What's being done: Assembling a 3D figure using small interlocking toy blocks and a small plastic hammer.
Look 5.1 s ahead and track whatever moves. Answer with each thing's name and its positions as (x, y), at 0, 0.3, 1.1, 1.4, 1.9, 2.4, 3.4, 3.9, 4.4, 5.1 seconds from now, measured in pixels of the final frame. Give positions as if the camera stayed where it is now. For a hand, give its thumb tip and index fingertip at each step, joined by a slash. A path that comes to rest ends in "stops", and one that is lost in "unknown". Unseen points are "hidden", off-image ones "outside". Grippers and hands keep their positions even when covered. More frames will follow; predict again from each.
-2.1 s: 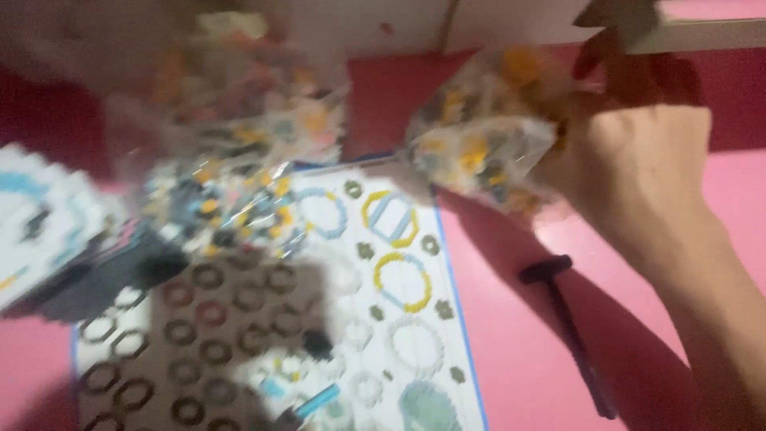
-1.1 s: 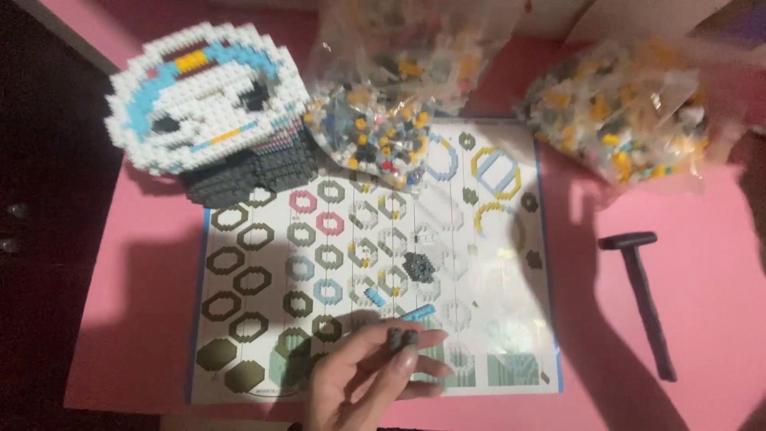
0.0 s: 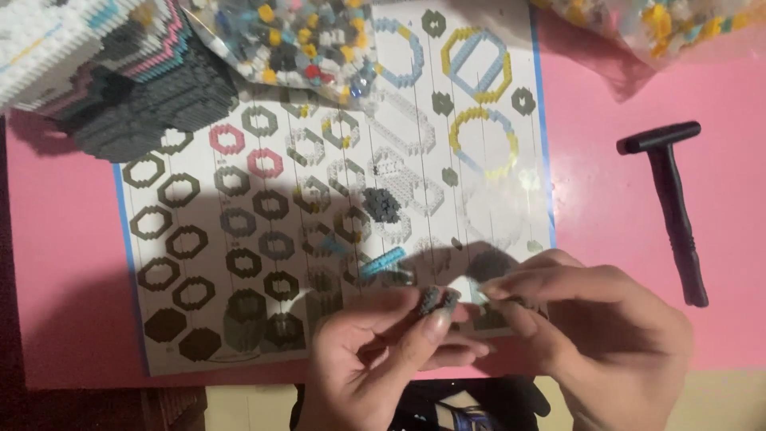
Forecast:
small dark grey block assembly: (437, 300) (461, 340) (467, 354) (470, 352) (471, 360) (467, 354) (454, 342) (450, 343) (447, 343) (443, 316)
left hand: (438, 330)/(436, 300) (468, 361)/(476, 337) (471, 373)/(494, 360) (469, 372)/(499, 349) (474, 380)/(501, 363) (465, 374)/(494, 352) (462, 363)/(480, 345) (459, 362)/(477, 354) (451, 362)/(463, 354) (455, 331)/(481, 325)
right hand: (503, 319)/(519, 293) (484, 352)/(482, 322) (489, 357)/(485, 340) (515, 343)/(510, 338) (500, 348)/(486, 338) (509, 340)/(490, 327) (487, 330)/(468, 319) (482, 330)/(466, 315) (477, 330)/(467, 319) (475, 319)/(456, 300)

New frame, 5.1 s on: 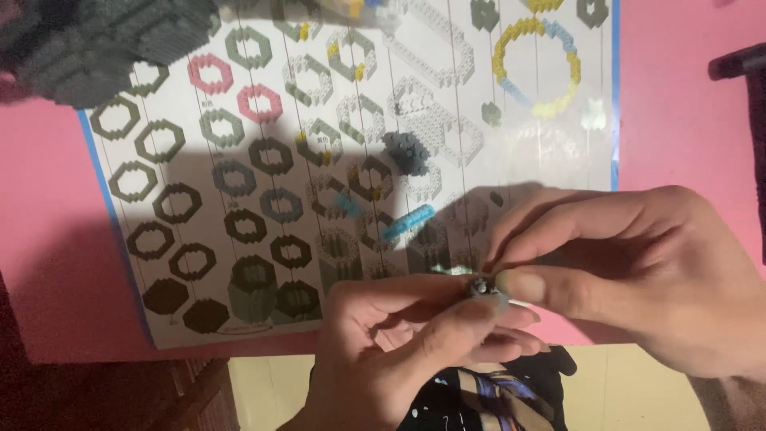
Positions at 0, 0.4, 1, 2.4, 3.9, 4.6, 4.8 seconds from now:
small dark grey block assembly: (482, 287) (482, 274) (500, 298) (493, 324) (503, 350) (488, 305) (494, 297)
left hand: (505, 309)/(531, 298) (489, 285)/(514, 278) (485, 299)/(494, 270) (484, 345)/(523, 293) (488, 372)/(547, 335) (492, 334)/(485, 288) (489, 324)/(477, 290)
right hand: (520, 289)/(496, 267) (511, 280)/(487, 266) (514, 328)/(491, 266) (514, 343)/(487, 285) (543, 340)/(504, 303) (509, 321)/(495, 283) (528, 300)/(516, 269)

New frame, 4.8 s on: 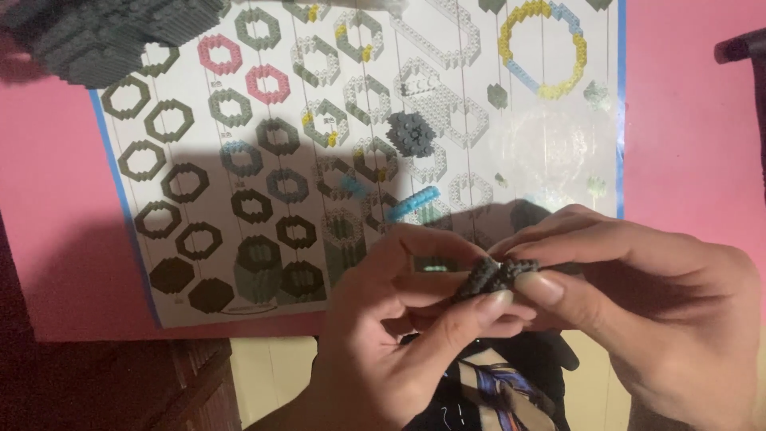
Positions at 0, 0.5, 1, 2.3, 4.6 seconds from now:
small dark grey block assembly: (497, 277) (522, 288) (521, 287) (490, 278) (527, 277)
left hand: (492, 299)/(481, 268) (527, 311)/(549, 287) (523, 311)/(523, 295) (470, 273)/(504, 265) (512, 282)/(503, 308)
right hand: (531, 282)/(519, 252) (562, 280)/(543, 256) (557, 288)/(534, 267) (526, 255)/(496, 252) (707, 287)/(662, 264)

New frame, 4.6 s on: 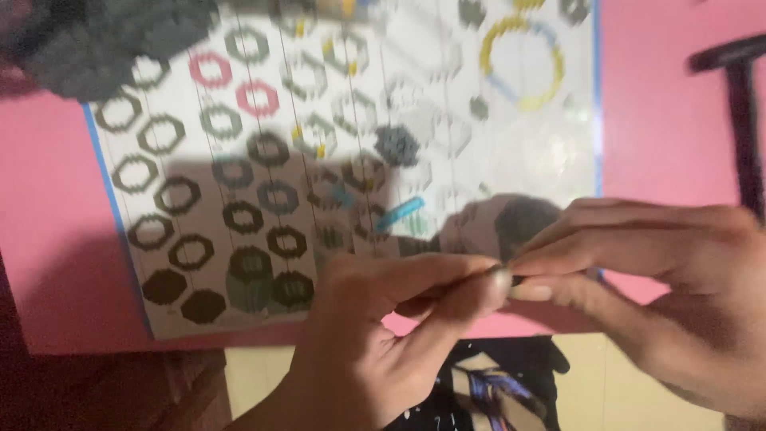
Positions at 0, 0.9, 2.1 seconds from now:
small dark grey block assembly: (509, 279) (500, 265) (485, 253)
left hand: (492, 284)/(485, 309) (485, 271)/(506, 265) (493, 269)/(499, 262)
right hand: (679, 285)/(638, 264) (524, 276)/(498, 268) (513, 274)/(489, 261)

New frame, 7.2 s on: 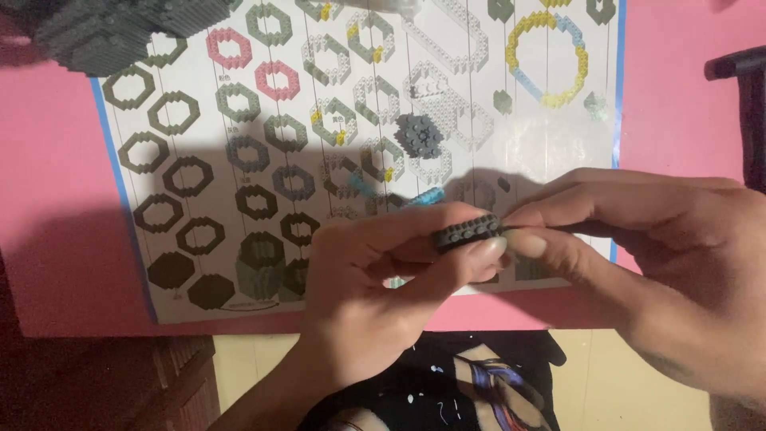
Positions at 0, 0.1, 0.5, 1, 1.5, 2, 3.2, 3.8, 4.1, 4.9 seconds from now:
small dark grey block assembly: (468, 232) (465, 227) (491, 224) (497, 230) (494, 227) (497, 229) (513, 233) (512, 233) (508, 233) (524, 251)
left hand: (492, 259)/(497, 231) (485, 255)/(487, 212) (495, 253)/(504, 215) (499, 260)/(509, 205) (499, 248)/(501, 209) (493, 238)/(487, 235) (500, 237)/(480, 246) (497, 233)/(483, 237) (493, 235)/(480, 236) (508, 251)/(502, 244)

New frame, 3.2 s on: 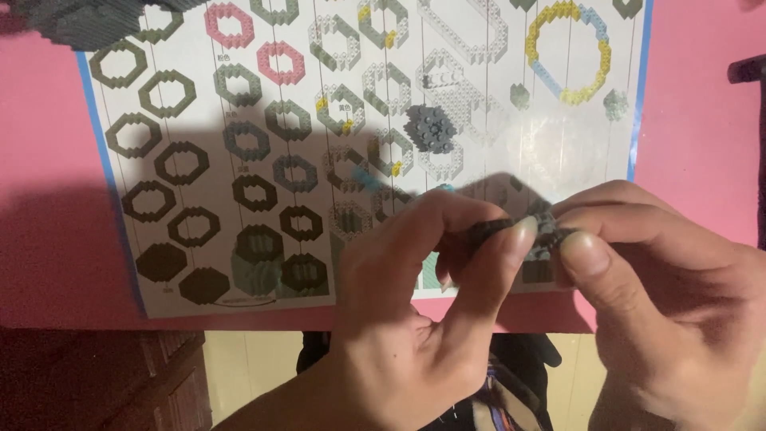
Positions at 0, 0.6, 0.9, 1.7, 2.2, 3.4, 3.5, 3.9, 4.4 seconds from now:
small dark grey block assembly: (527, 233) (524, 233) (520, 233) (536, 253) (544, 253) (531, 246) (528, 247) (544, 241) (569, 236)
left hand: (519, 238)/(494, 247) (515, 233)/(497, 237) (509, 236)/(493, 235) (525, 254)/(517, 246) (531, 258)/(524, 241) (519, 242)/(524, 237) (517, 242)/(520, 236) (522, 225)/(525, 239) (544, 241)/(565, 212)
right hand: (576, 239)/(559, 237) (558, 241)/(542, 239) (552, 242)/(533, 243) (543, 266)/(535, 246) (545, 275)/(543, 241) (528, 302)/(540, 239) (536, 304)/(549, 239) (527, 299)/(557, 206) (576, 257)/(571, 230)

